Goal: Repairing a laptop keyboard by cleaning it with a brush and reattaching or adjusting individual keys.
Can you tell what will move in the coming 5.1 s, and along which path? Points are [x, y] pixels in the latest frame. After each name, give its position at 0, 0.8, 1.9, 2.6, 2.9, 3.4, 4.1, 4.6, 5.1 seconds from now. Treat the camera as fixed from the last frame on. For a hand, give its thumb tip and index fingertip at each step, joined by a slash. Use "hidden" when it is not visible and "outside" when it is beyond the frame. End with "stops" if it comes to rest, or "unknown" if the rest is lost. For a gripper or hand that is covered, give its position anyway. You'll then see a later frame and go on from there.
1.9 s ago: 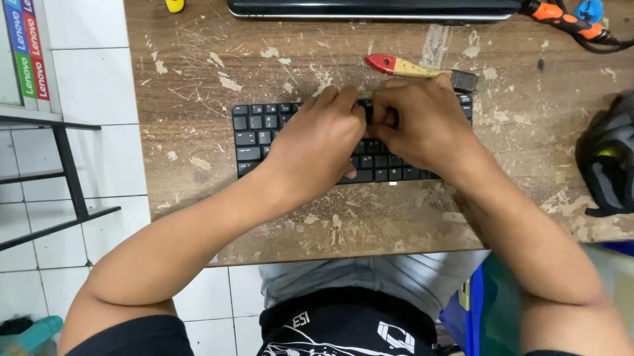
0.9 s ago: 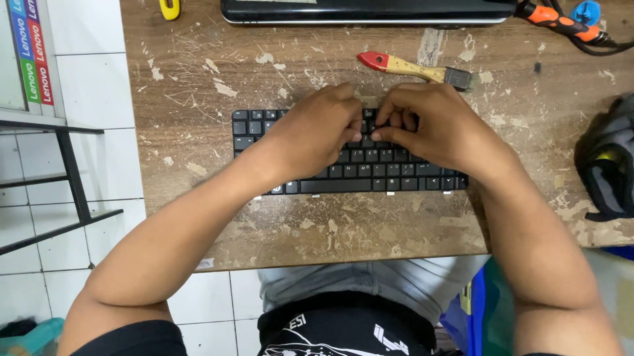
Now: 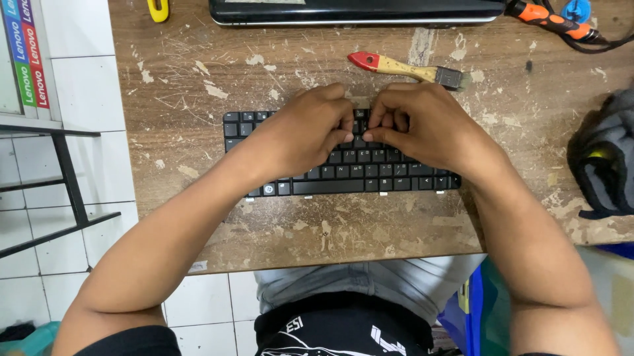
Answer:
red-tipped wooden paintbrush: [406, 69] [406, 69] [406, 69] [406, 69] [406, 69] [406, 69] [406, 69] [409, 56] [373, 119]
small black keycap: [360, 142] hidden hidden hidden hidden [335, 123] [351, 138] [333, 120] [336, 121]
left hand: [348, 138]/[339, 139] [341, 154]/[341, 142] [357, 153]/[351, 145] [351, 168]/[347, 158] [348, 162]/[344, 157] [343, 131]/[354, 122] [343, 142]/[350, 141] [338, 132]/[340, 124] [323, 132]/[336, 127]
right hand: [371, 138]/[373, 129] [371, 138]/[375, 131] [366, 147]/[375, 137] [363, 148]/[376, 135] [366, 149]/[378, 134] [403, 89]/[411, 58] [355, 150]/[367, 134] [424, 72]/[428, 58] [350, 140]/[351, 126]

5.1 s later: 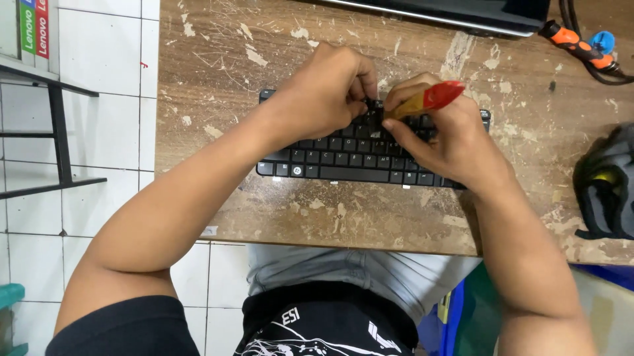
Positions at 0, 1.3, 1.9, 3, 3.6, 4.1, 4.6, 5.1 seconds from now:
red-tipped wooden paintbrush: [412, 105] [408, 122] [447, 94] [475, 64] [510, 61] [472, 78] [481, 72] [468, 77]
small black keycap: [371, 104] [370, 102] [367, 99] [401, 89] [402, 71] [393, 86] [391, 78] [395, 72]
left hand: [357, 113]/[372, 110] [362, 111]/[372, 106] [358, 111]/[372, 95] [387, 68]/[381, 87] [392, 76]/[396, 84] [390, 93]/[394, 86] [387, 85]/[385, 90] [392, 84]/[390, 57]
right hand: [385, 123]/[390, 108] [391, 131]/[382, 121] [411, 99]/[423, 88] [443, 67]/[451, 64] [470, 55]/[483, 52] [430, 78]/[444, 64] [435, 75]/[445, 65] [430, 75]/[442, 64]

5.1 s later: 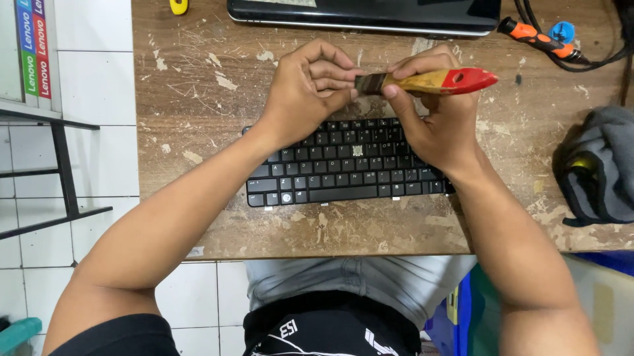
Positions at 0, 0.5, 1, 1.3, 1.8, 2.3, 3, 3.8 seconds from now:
black laptop keyboard: [355, 160] [355, 160] [355, 160] [355, 160] [355, 160] [355, 159] [356, 142] [354, 141]
red-tipped wooden paintbrush: [422, 83] [412, 87] [420, 79] [413, 58] [397, 70] stops
small black keycap: [358, 84] [357, 84] [358, 90] [362, 97] [371, 99] [382, 100] [364, 133] [354, 131]
left hand: [357, 95]/[350, 70] [353, 94]/[349, 74] [351, 96]/[350, 68] [354, 105]/[360, 73] [369, 108]/[383, 109] [372, 163]/[358, 86] [340, 192]/[340, 102] [337, 186]/[338, 98]
right hand: [387, 84]/[396, 73] [384, 88]/[395, 76] [395, 85]/[402, 77] [412, 79]/[423, 68] [385, 117]/[382, 102] [381, 114]/[381, 86] [364, 141]/[358, 125] [354, 145]/[352, 121]

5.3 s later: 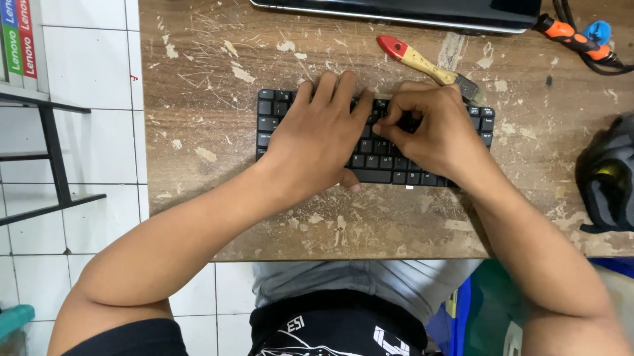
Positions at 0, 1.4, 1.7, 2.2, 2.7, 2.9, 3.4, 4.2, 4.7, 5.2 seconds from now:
left hand: [352, 187]/[360, 96] [378, 130]/[378, 96] [378, 133]/[377, 102] [378, 138]/[373, 105] [374, 132]/[377, 100] [366, 139]/[375, 100] [366, 136]/[377, 102] [383, 150]/[377, 105] [387, 143]/[377, 103] [374, 140]/[376, 111]
right hand: [376, 127]/[397, 133] [385, 134]/[391, 105] [384, 136]/[392, 110] [382, 137]/[393, 116] [384, 136]/[391, 110] [377, 140]/[388, 108] [371, 140]/[390, 115] [421, 86]/[433, 71] [417, 83]/[434, 68] [390, 141]/[390, 110]

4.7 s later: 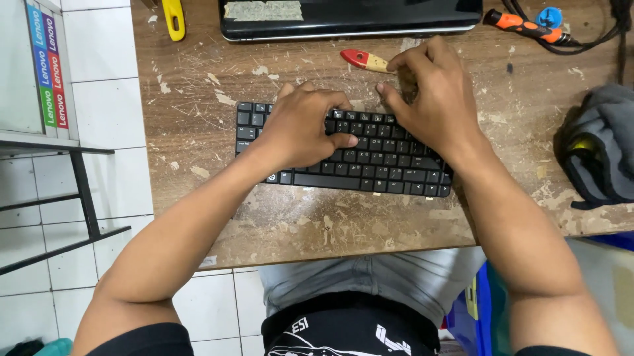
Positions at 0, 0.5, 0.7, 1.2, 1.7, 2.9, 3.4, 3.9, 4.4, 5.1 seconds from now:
left hand: [362, 143]/[351, 109] [347, 141]/[348, 115] [345, 141]/[346, 115] [344, 141]/[345, 114] [337, 147]/[343, 112] [332, 147]/[335, 138] [339, 140]/[334, 140] [340, 139]/[335, 140] [349, 153]/[338, 141] [342, 145]/[338, 141]
right hand: [384, 86]/[395, 70] [361, 139]/[358, 112] [362, 145]/[359, 116] [362, 140]/[360, 113] [364, 133]/[365, 117] [375, 144]/[361, 145] [374, 141]/[361, 144] [372, 145]/[359, 148] stops

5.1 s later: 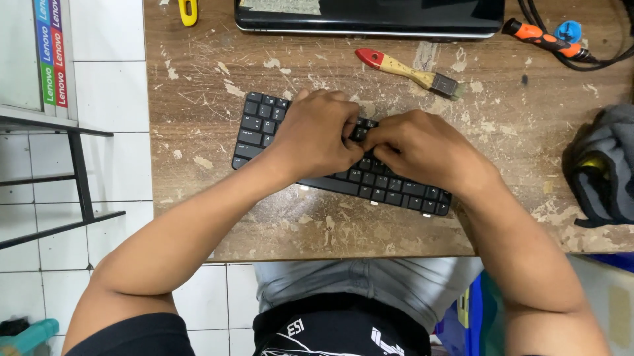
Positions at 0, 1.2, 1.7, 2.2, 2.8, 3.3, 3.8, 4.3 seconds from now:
red-tipped wooden paintbrush: [408, 72] [408, 72] [408, 72] [408, 72] [408, 72] [399, 68] [416, 102] [389, 131]
small black keycap: hidden hidden hidden hidden [339, 129] [350, 99] [340, 74] [345, 85]
left hand: [348, 145]/[345, 141] [345, 153]/[341, 147] [338, 152]/[337, 148] [342, 150]/[343, 143] [327, 121]/[332, 133] [348, 93]/[354, 87] [333, 64]/[333, 54] [339, 76]/[341, 66]
right hand: [379, 148]/[365, 152] [380, 148]/[360, 150] [378, 149]/[358, 150] [380, 148]/[359, 148] [379, 148]/[358, 149] [401, 100]/[414, 62] [382, 130]/[384, 117] [359, 146]/[362, 136]

